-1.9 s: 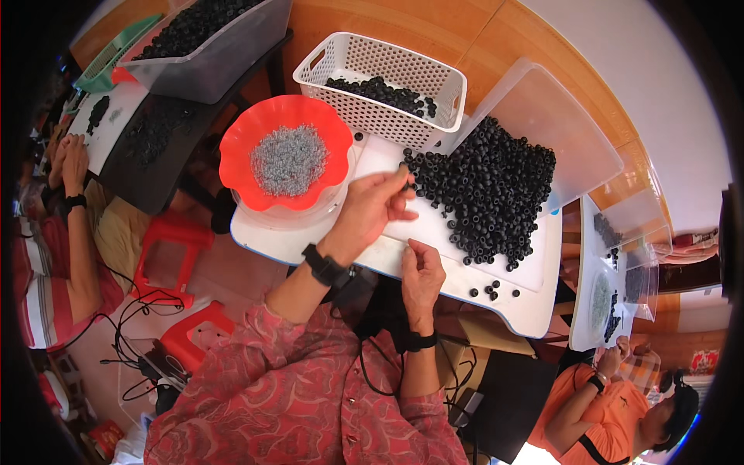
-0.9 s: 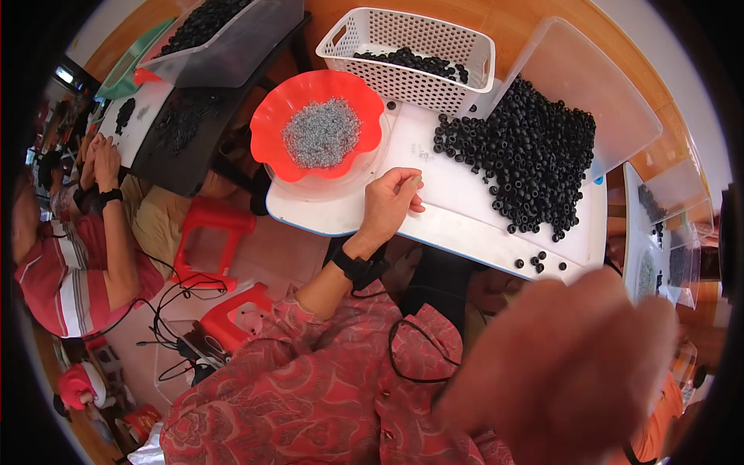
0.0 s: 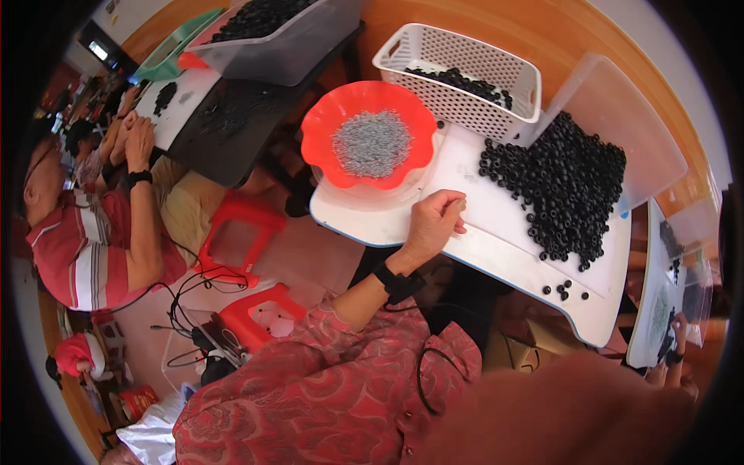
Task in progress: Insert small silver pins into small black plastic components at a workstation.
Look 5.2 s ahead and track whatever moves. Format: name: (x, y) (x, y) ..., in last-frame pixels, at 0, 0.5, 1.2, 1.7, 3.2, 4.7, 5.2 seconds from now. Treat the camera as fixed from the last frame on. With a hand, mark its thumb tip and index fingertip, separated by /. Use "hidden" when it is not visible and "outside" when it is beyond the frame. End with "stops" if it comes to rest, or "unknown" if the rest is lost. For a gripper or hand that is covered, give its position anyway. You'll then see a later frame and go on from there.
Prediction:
left hand: (463, 203)/(466, 198) (467, 205)/(469, 201) (465, 203)/(468, 197) (465, 202)/(469, 197) (473, 188)/(475, 185) (515, 196)/(514, 192) (502, 210)/(510, 204)
right hand: (399, 461)/(382, 385) outside/(257, 415) outside/(306, 445) (293, 457)/(309, 441) (488, 239)/(491, 241) (502, 242)/(502, 239) (503, 243)/(503, 239)

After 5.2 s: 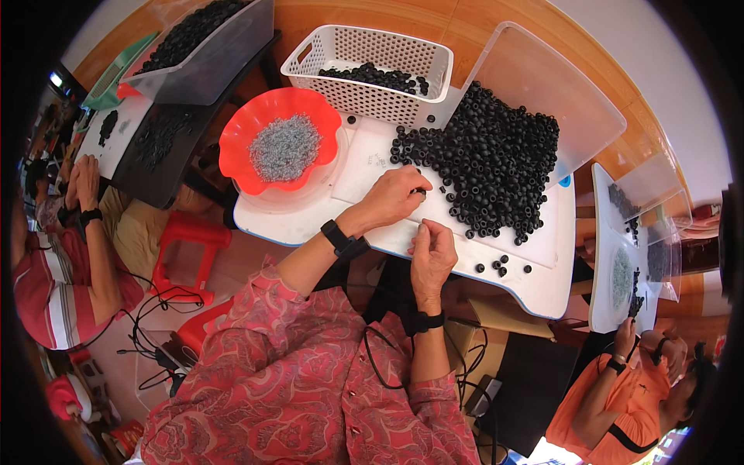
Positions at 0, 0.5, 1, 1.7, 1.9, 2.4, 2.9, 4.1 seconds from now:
round black plastic wheel: (416, 191) (402, 202) (387, 211) (388, 213) (391, 215) (397, 227) (388, 215) (391, 215)
small black plastic bushing: hidden (419, 199) (419, 199) (419, 199) (419, 199) (419, 199) (418, 201) (404, 216)
small silver pin: hidden hidden (417, 224) (396, 220) (394, 222) hidden hidden hidden
left hand: (419, 194)/(427, 188) (394, 199)/(407, 193) (377, 209)/(391, 200) (377, 209)/(393, 202) (379, 212)/(395, 205) (387, 220)/(403, 217) (379, 210)/(396, 207) (381, 209)/(397, 207)
right hand: (423, 227)/(424, 224) (424, 228)/(425, 225) (423, 228)/(424, 224) (401, 225)/(401, 219) (399, 225)/(399, 218) (401, 228)/(403, 226) (426, 209)/(426, 203) (406, 222)/(408, 214)

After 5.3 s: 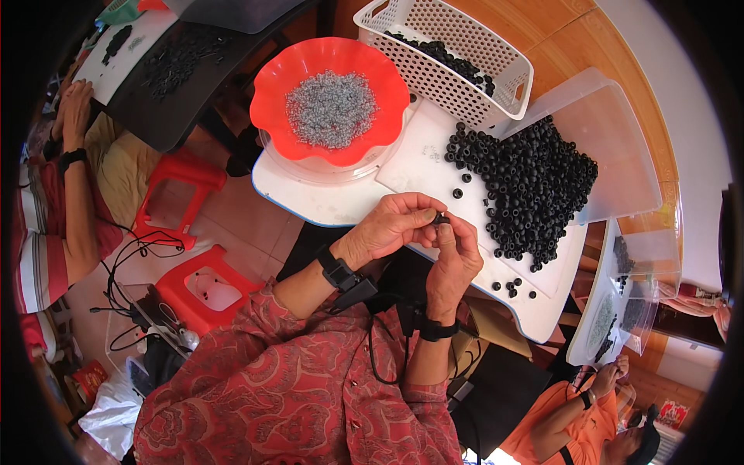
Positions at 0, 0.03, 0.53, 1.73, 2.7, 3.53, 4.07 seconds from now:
left hand: (429, 211)/(443, 210) (429, 211)/(443, 210) (431, 213)/(441, 210) (441, 223)/(446, 219) (425, 209)/(438, 212) (424, 215)/(436, 216) (418, 210)/(435, 215)
right hand: (444, 226)/(447, 216) (444, 226)/(447, 216) (446, 228)/(449, 219) (445, 235)/(449, 230) (446, 234)/(445, 226) (408, 216)/(434, 203) (404, 216)/(432, 204)

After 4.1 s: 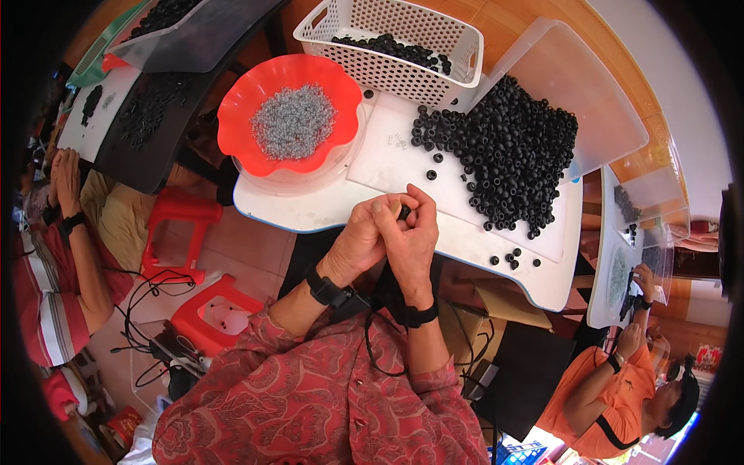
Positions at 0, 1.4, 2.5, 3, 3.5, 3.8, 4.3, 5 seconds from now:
round black plastic wheel: (403, 212) (412, 215) (411, 214) (414, 211) (419, 217) (422, 221) (427, 228) (420, 227)
left hand: (391, 199)/(411, 201) (402, 207)/(408, 207) (401, 211)/(418, 207) (402, 208)/(419, 202) (405, 219)/(420, 215) (415, 229)/(426, 216) (422, 238)/(431, 212) (409, 224)/(421, 214)
right hand: (380, 208)/(409, 191) (411, 222)/(418, 208) (383, 215)/(411, 199) (399, 212)/(418, 191) (414, 228)/(418, 202) (422, 230)/(425, 202) (436, 233)/(443, 223) (416, 237)/(430, 224)

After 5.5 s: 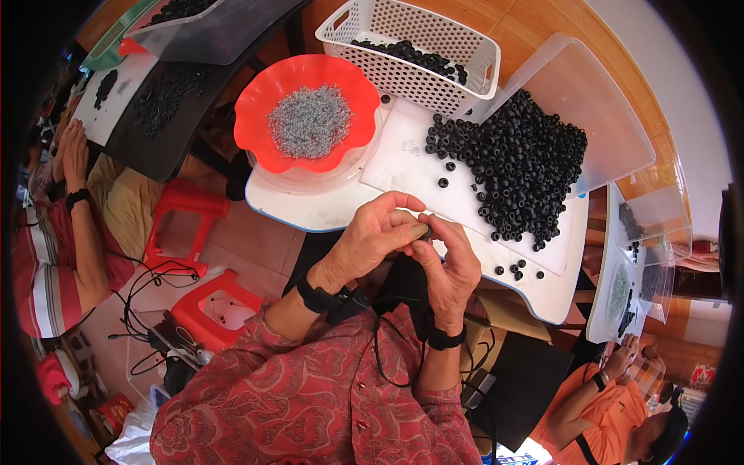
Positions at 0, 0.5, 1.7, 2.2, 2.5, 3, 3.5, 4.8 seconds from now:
round black plastic wheel: (425, 232) (428, 235) hidden (439, 82) hidden hidden hidden hidden
left hand: (417, 226)/(423, 207) (430, 257)/(442, 208) (427, 214)/(435, 205) (444, 65)/(443, 79) (461, 90)/(454, 89) (466, 185)/(469, 183) (450, 216)/(452, 209) (405, 171)/(405, 158)
right hand: (414, 244)/(429, 219) (420, 244)/(434, 224) (422, 232)/(442, 202) (445, 226)/(448, 219) (446, 226)/(447, 220) (444, 226)/(446, 221) (448, 230)/(461, 221) (458, 215)/(460, 206)

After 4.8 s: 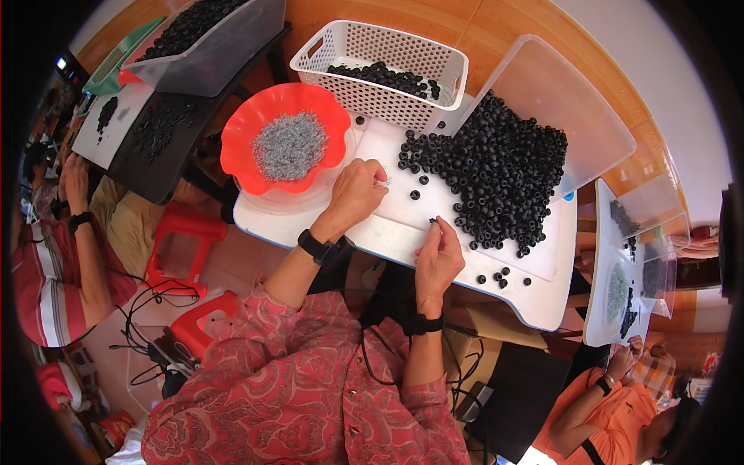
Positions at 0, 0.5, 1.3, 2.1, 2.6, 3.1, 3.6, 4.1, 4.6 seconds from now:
small silver pin: (386, 183) (393, 194) (405, 216) (418, 228) stops
left hand: (383, 188)/(383, 175) (389, 185)/(382, 176) (399, 211)/(396, 215) (412, 230)/(409, 227) (417, 233)/(413, 232) (416, 223)/(413, 232) (411, 228)/(420, 222) (416, 226)/(417, 226) (419, 226)/(418, 225)
right hand: (436, 227)/(439, 218) (438, 227)/(451, 215) (423, 229)/(424, 220) (421, 232)/(422, 229) (421, 233)/(422, 229) (421, 234)/(422, 231) (423, 233)/(419, 236) (417, 234)/(417, 236) (417, 237)/(420, 235)

